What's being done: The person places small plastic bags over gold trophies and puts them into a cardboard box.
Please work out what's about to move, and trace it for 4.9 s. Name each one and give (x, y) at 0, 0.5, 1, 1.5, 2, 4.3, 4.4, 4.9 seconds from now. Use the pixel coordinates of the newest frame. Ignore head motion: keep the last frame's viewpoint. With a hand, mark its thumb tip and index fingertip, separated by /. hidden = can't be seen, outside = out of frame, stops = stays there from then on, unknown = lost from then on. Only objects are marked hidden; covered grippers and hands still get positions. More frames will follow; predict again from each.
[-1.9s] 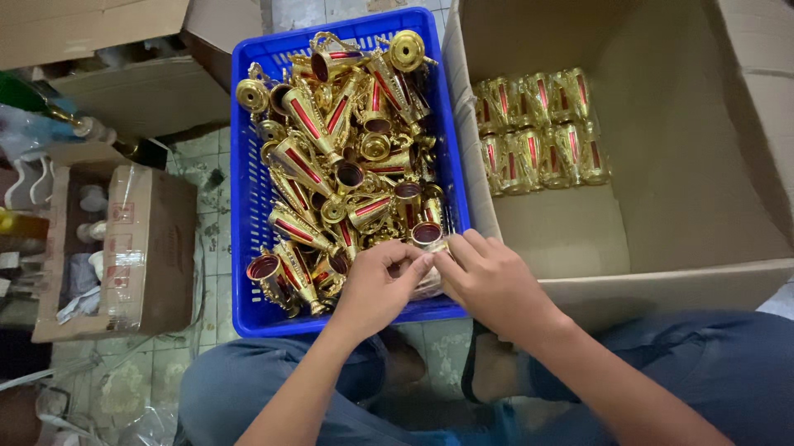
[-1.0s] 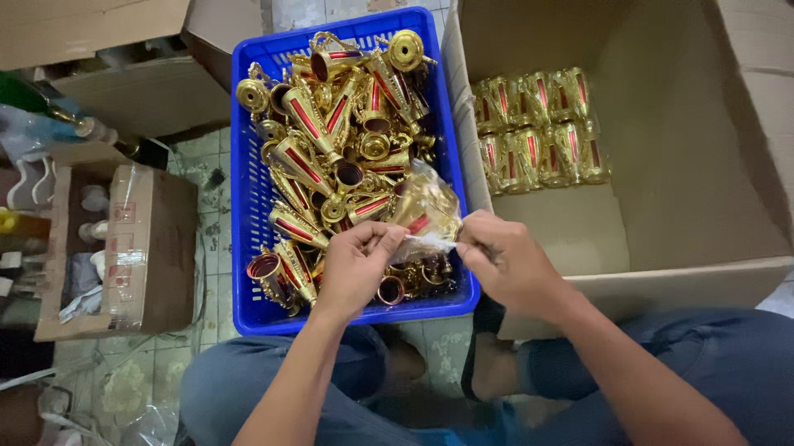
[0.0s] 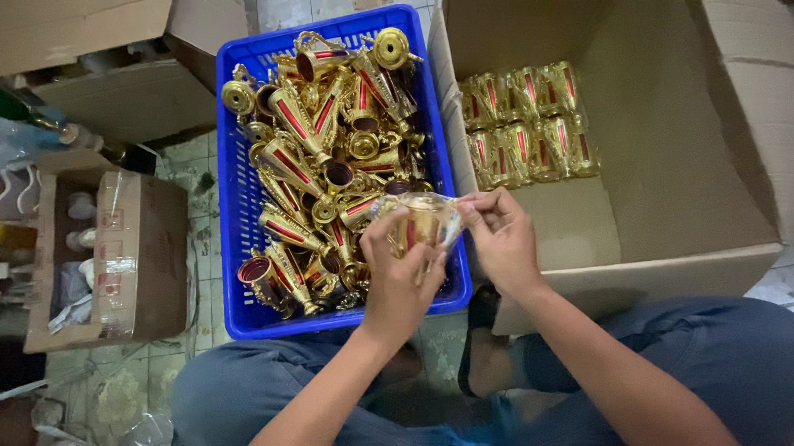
gold trophy in a clear plastic bag: (419, 233) (427, 238) (431, 245) (438, 243) (428, 240) (585, 16) (544, 48) (480, 219)
left hand: (441, 256)/(434, 260) (452, 267)/(445, 273) (456, 275)/(446, 285) (465, 274)/(449, 285) (443, 264)/(436, 265) (417, 294)/(417, 261) (409, 302)/(408, 273) (403, 319)/(403, 294)
right hand: (465, 204)/(475, 209) (461, 211)/(463, 221) (470, 213)/(468, 222) (471, 204)/(477, 206) (438, 234)/(450, 209) outside (521, 63)/(555, 41) (462, 224)/(495, 192)

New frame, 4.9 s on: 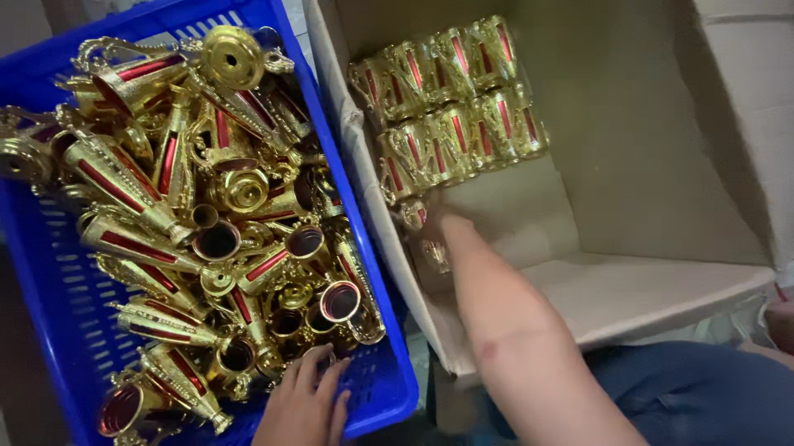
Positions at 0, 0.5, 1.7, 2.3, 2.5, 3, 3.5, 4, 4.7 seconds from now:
left hand: (349, 395)/(345, 361) (347, 399)/(346, 365) (344, 401)/(346, 368) (344, 396)/(344, 365) (348, 387)/(342, 357) (344, 369)/(329, 353) (343, 366)/(327, 327) (364, 343)/(361, 301) (286, 311)/(259, 287)
right hand: (405, 241)/(437, 191) (412, 240)/(421, 211) (412, 224)/(427, 220) (402, 213)/(402, 171) (421, 180)/(431, 167) (688, 93)/(672, 64) (617, 235)/(594, 196) (609, 238)/(593, 202) (610, 218)/(590, 186)

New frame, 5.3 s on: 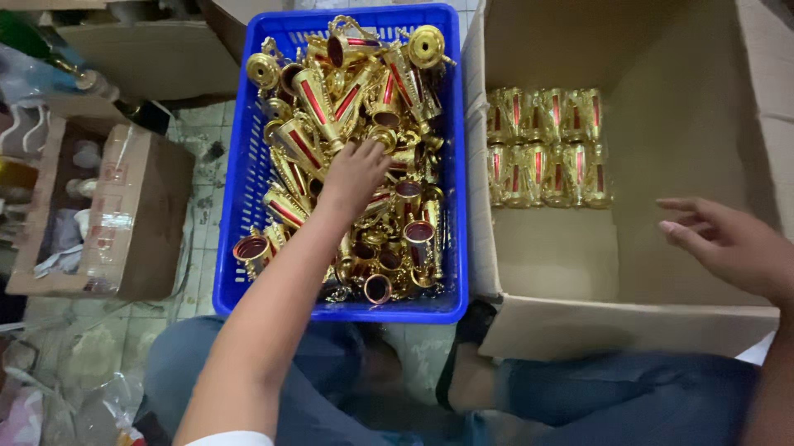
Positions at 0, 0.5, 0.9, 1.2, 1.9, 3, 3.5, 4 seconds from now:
round gold trophy lid: (382, 140) (382, 140) (382, 140) (370, 152) (363, 171) hidden hidden hidden
left hand: (363, 196)/(391, 153) (357, 200)/(384, 170) (362, 201)/(388, 169) (380, 202)/(385, 167) (364, 174)/(353, 167) (370, 182)/(355, 169) (375, 212)/(386, 158) (342, 185)/(392, 162)
right hand: (667, 229)/(657, 208) (672, 239)/(663, 220) (668, 241)/(661, 221) (672, 238)/(663, 217) (676, 241)/(668, 220) (671, 242)/(663, 222) stops

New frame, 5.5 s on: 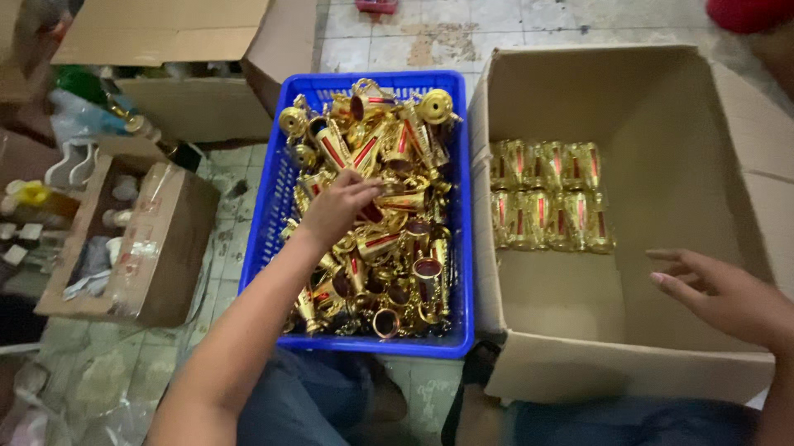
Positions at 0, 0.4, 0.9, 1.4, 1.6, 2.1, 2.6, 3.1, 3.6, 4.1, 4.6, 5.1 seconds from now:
gold trophy cup with red stripes: (368, 208) (352, 186) (364, 205) (371, 214) (384, 228) (435, 262) (427, 294) (419, 298) (423, 295) (397, 299) (388, 295) (405, 290)
round gold trophy lid: (370, 186) (377, 197) (386, 210) (371, 191) (383, 184) (370, 236) (429, 274) (431, 273) (439, 288) (446, 317) hidden hidden
left hand: (363, 205)/(385, 192) (364, 206)/(382, 201) (375, 224)/(380, 219) (371, 211)/(378, 179) (378, 207)/(381, 178) (366, 254)/(362, 230) (423, 279)/(431, 263) (428, 289)/(417, 233) (455, 316)/(446, 267) (445, 328)/(449, 290) (429, 296)/(452, 279) (451, 309)/(473, 290)
right hand: (656, 279)/(648, 258) (550, 252)/(542, 233) (376, 244)/(395, 217) (379, 219)/(371, 215) (387, 212)/(382, 212) (462, 276)/(458, 267) (463, 291)/(466, 253) (460, 296)/(450, 263) (457, 307)/(452, 275) (445, 341)/(442, 310) (443, 332)/(449, 300) (511, 269)/(476, 242)

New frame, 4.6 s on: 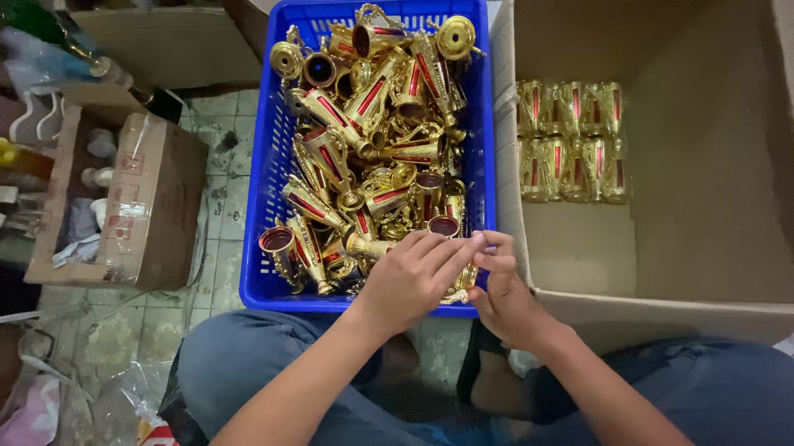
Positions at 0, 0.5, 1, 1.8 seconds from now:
gold trophy cup with red stripes: (409, 258) (435, 255) (452, 279) (454, 310)
left hand: (456, 258)/(482, 239) (484, 273)/(512, 253) (514, 309)/(537, 296) (513, 382)/(512, 388)
right hand: (467, 294)/(472, 260) (547, 228)/(503, 197) (512, 245)/(481, 256) (545, 259)/(457, 284)

